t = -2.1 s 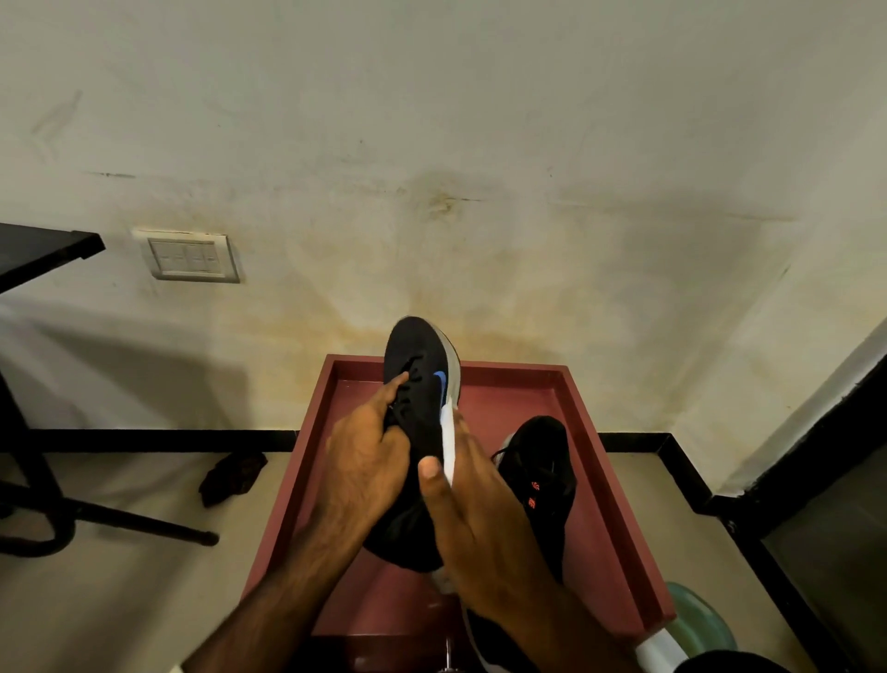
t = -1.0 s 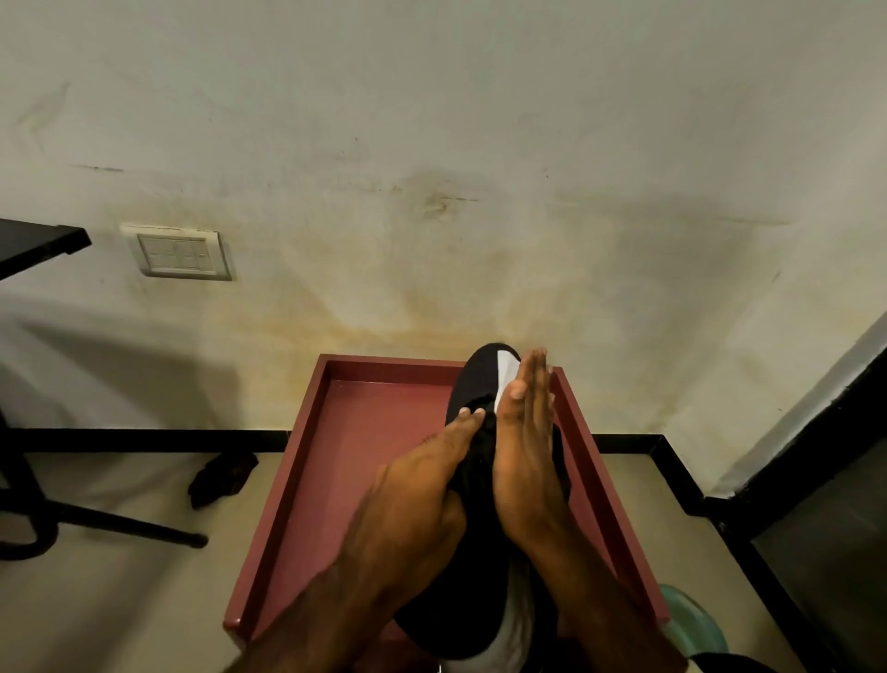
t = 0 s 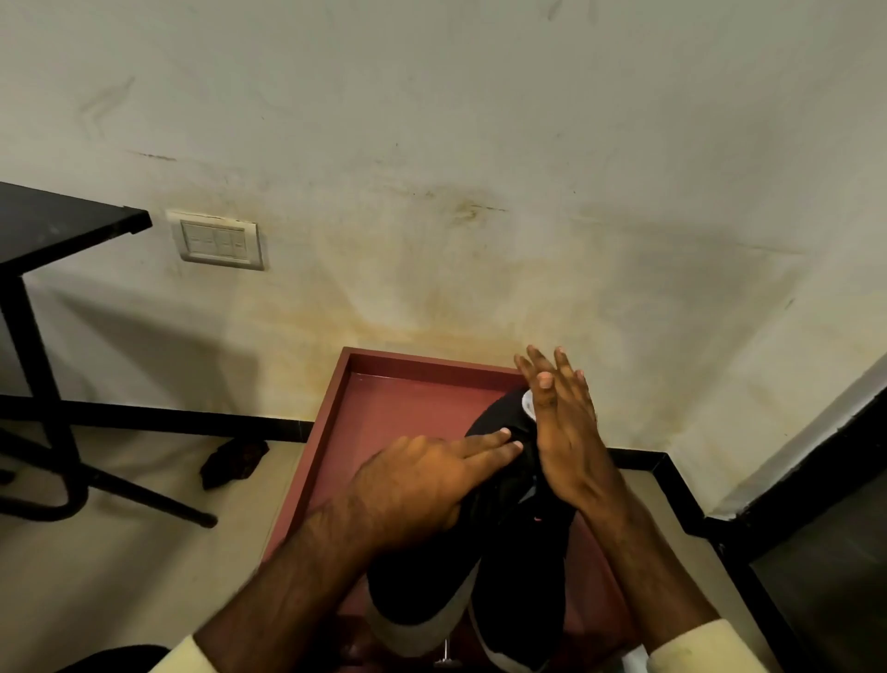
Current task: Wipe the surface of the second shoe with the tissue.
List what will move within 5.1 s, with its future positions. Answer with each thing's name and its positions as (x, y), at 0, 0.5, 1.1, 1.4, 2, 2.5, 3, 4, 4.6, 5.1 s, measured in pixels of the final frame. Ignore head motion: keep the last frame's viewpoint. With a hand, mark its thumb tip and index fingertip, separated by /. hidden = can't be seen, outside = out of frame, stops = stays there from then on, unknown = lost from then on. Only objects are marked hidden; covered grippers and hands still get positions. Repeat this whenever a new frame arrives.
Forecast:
black sneaker with blue swoosh: (468, 525) (435, 504) (424, 499) (425, 497) (438, 509) (427, 498) (412, 450) (458, 453) (427, 521) (424, 533)
white tissue: (529, 404) (524, 431) (494, 396) (492, 387) (461, 417) (494, 391) (440, 424) (482, 353) (463, 364) (405, 395)
left hand: (489, 475)/(531, 428) (449, 454)/(502, 425) (425, 460)/(491, 432) (424, 457)/(492, 427) (434, 486)/(497, 446) (423, 464)/(478, 425) (390, 404)/(413, 357) (424, 364)/(419, 396) (432, 355)/(443, 403) (396, 381)/(411, 375)
right hand: (542, 375)/(518, 350) (553, 410)/(536, 406) (511, 430)/(499, 389) (509, 429)/(508, 384) (501, 432)/(466, 412) (507, 437)/(498, 395) (455, 480)/(440, 429) (527, 387)/(507, 364) (463, 419)/(453, 380) (398, 453)/(416, 372)

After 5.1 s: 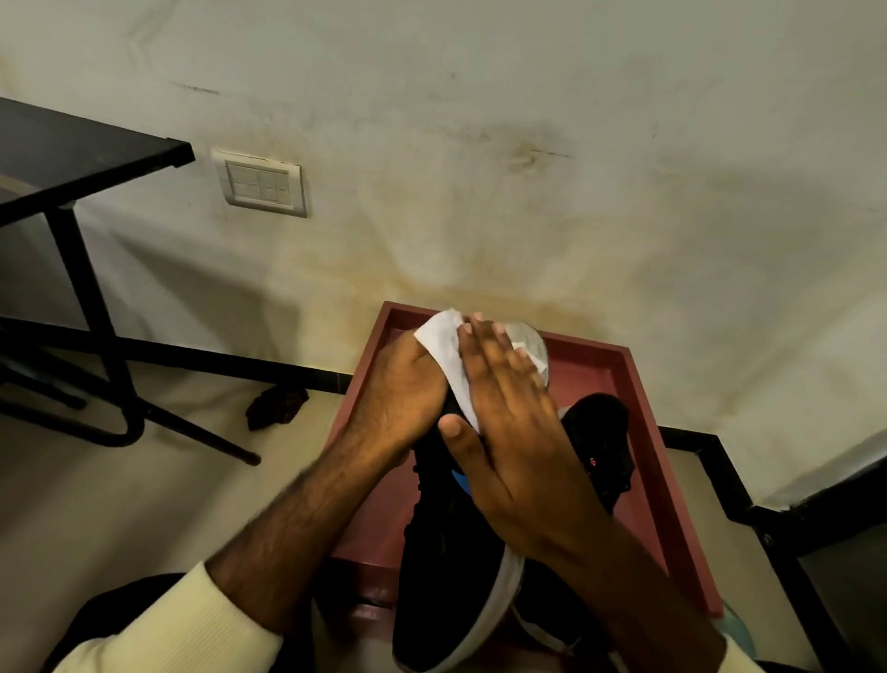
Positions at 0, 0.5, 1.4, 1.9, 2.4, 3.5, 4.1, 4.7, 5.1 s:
black sneaker with blue swoosh: (464, 500) (448, 480) (448, 483) (450, 486) (457, 485) (395, 438) (429, 477) (409, 425) (436, 473)
white tissue: (455, 354) (465, 355) (484, 350) (490, 335) (489, 328) (396, 473) (439, 387) (422, 468) (443, 421)
left hand: (443, 339)/(459, 334) (453, 310)/(469, 338) (454, 311)/(475, 364) (443, 290)/(492, 348) (449, 288)/(496, 353) (347, 303)/(372, 331) (396, 320)/(411, 364) (354, 308)/(369, 329) (417, 313)/(432, 355)
right hand: (445, 416)/(468, 330) (441, 423)/(468, 341) (455, 421)/(474, 343) (460, 412)/(487, 334) (469, 396)/(488, 322) (378, 581)/(393, 483) (426, 464)/(448, 376) (418, 542)/(425, 457) (429, 506)/(462, 408)

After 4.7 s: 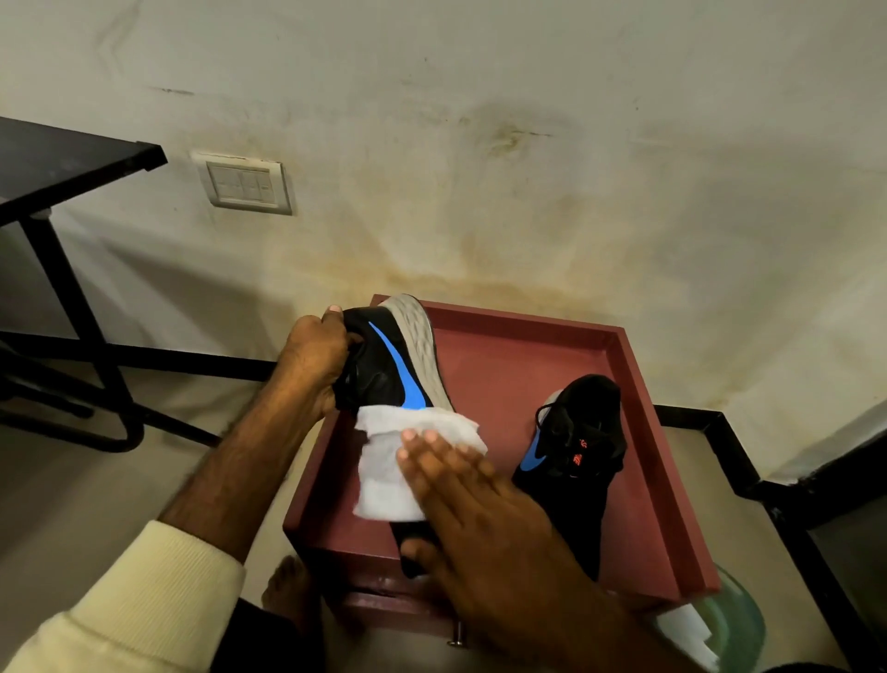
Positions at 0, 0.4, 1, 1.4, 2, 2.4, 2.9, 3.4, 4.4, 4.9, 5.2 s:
black sneaker with blue swoosh: (398, 416) (421, 463) (459, 439) (457, 415) (438, 368) (420, 361) (478, 458) (414, 490) (420, 501) stops
white tissue: (406, 458) (440, 408) (565, 304) (476, 371) (408, 431) (460, 410) (628, 346) (591, 356) (485, 396) (543, 391) (557, 395)
left hand: (335, 303)/(353, 323) (397, 304)/(412, 345) (487, 320)/(471, 380) (431, 287)/(460, 324) (341, 282)/(369, 294) (333, 266)/(364, 274) (498, 412)/(458, 425) (439, 571)/(450, 578) (491, 378)/(480, 379) (501, 391)/(503, 380) (506, 382)/(500, 374)
right hand: (404, 532)/(410, 447) (411, 495)/(442, 396) (559, 326)/(523, 346) (395, 479)/(443, 372) (448, 454)/(426, 434) (502, 423)/(470, 424) (625, 369)/(603, 358) (588, 373)/(578, 357) (506, 397)/(494, 391) (541, 386)/(532, 379) (557, 382)/(548, 373)

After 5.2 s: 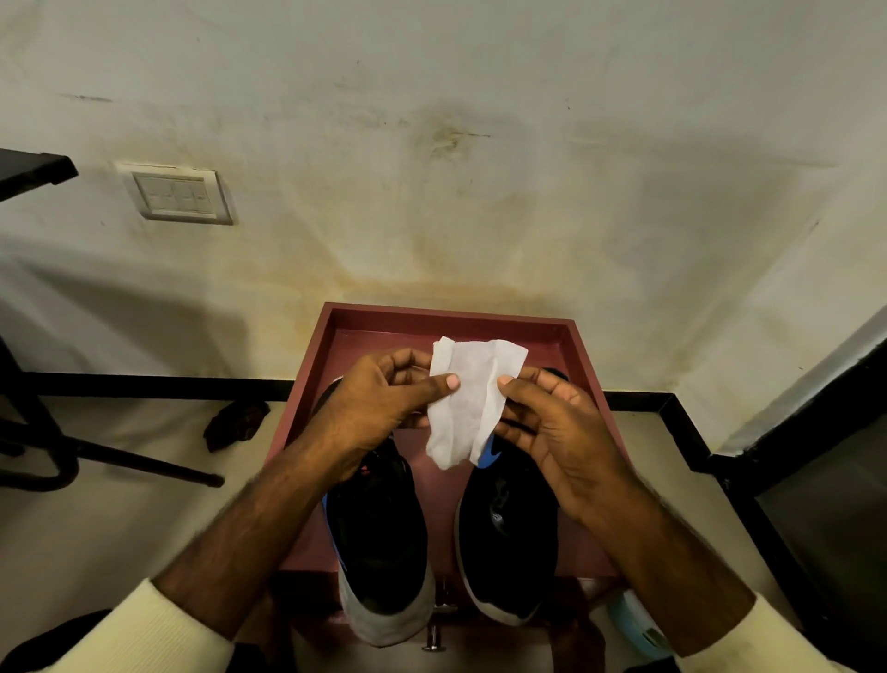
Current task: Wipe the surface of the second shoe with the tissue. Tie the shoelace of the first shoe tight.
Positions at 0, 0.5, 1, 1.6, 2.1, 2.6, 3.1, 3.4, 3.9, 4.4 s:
black sneaker with blue swoosh: (374, 511) (374, 511) (374, 511) (376, 507) (349, 501) (353, 498) stops
black sneaker with blue swoosh: (510, 500) (510, 500) (510, 500) (514, 495) (533, 391) (499, 420) (450, 494) stops
white tissue: (471, 395) (600, 437) (613, 511) (590, 529) stops
black shoelace: (525, 428) (525, 428) (525, 428) (525, 428) (566, 347) (492, 352) (442, 429) (462, 440) (478, 443) (473, 330)
left hand: (453, 382)/(447, 375) (475, 362)/(464, 389) (467, 404)/(438, 408) (368, 506)/(391, 426) (344, 479)/(393, 441) (348, 478)/(396, 439) (348, 474)/(397, 433) (416, 442)/(430, 402) (440, 416)/(449, 405) (427, 341)/(439, 313)
right hand: (504, 379)/(495, 370) (597, 425)/(592, 407) (595, 475)/(609, 463) (516, 457)/(537, 451) (557, 353)/(572, 376) (532, 374)/(508, 372) (436, 472)/(426, 473) (527, 403)/(511, 402) (510, 425)/(495, 422) (534, 383)/(512, 346)

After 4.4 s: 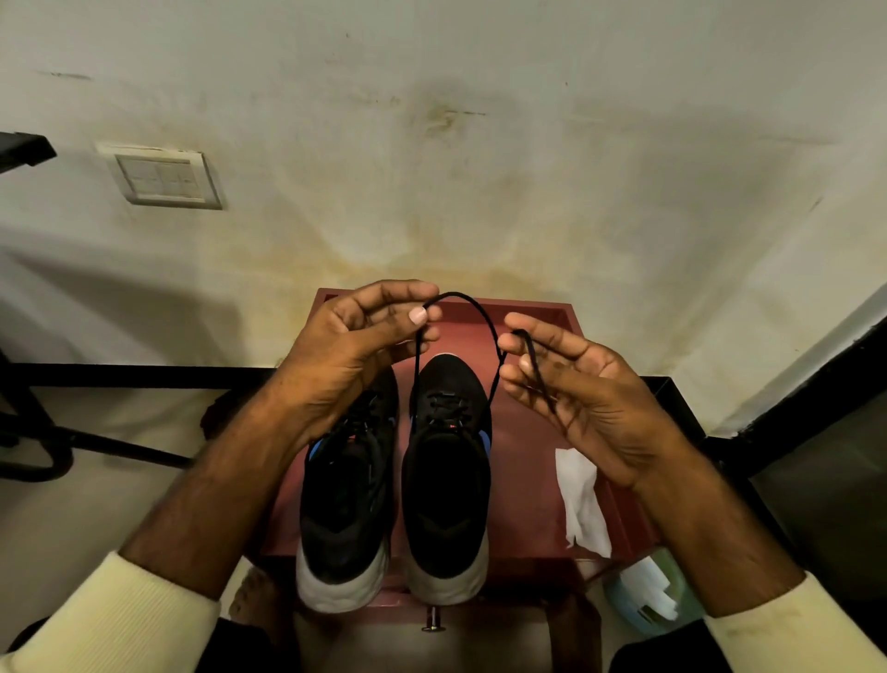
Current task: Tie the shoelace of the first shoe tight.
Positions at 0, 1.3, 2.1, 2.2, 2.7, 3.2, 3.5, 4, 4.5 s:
black shoelace: (468, 312) (511, 346) (492, 342) (491, 340) (503, 309) (487, 346) (486, 342) (497, 349) (475, 361)
left hand: (421, 324)/(433, 296) (494, 351)/(498, 327) (480, 342)/(482, 320) (480, 338)/(480, 315) (493, 314)/(487, 288) (509, 333)/(510, 315) (500, 324)/(490, 313) (498, 361)/(515, 330) (479, 343)/(471, 351)
right hand: (530, 365)/(508, 329) (509, 342)/(502, 337) (486, 358)/(492, 344) (480, 364)/(487, 347) (480, 357)/(476, 333) (482, 354)/(479, 329) (473, 363)/(470, 330) (498, 344)/(506, 325) (490, 346)/(509, 340)

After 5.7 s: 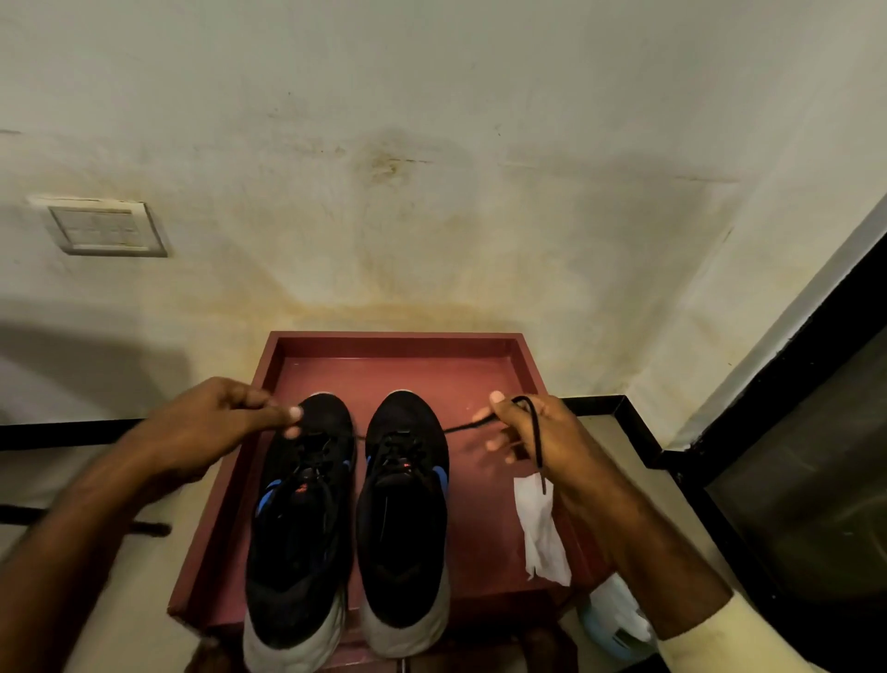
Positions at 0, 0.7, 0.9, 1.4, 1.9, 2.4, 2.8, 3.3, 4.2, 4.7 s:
black shoelace: (409, 436) (400, 470) (399, 465) (401, 469) (405, 466) (405, 445) (405, 439) (406, 428) (405, 429) (406, 437)
left hand: (312, 410)/(297, 438) (304, 408)/(299, 405) (371, 463)/(383, 456) (354, 476)/(358, 480) (351, 462)/(346, 462) (383, 427)/(382, 407) (383, 417)/(399, 404) (384, 409)/(395, 386) (400, 431)/(399, 421) (416, 433)/(401, 434)
right hand: (492, 395)/(475, 422) (541, 450)/(550, 420) (479, 445)/(474, 447) (440, 495)/(444, 493) (466, 466)/(463, 472) (435, 439)/(440, 419) (434, 434)/(424, 419) (439, 415)/(435, 398) (409, 445)/(411, 422) (404, 455)/(414, 428)

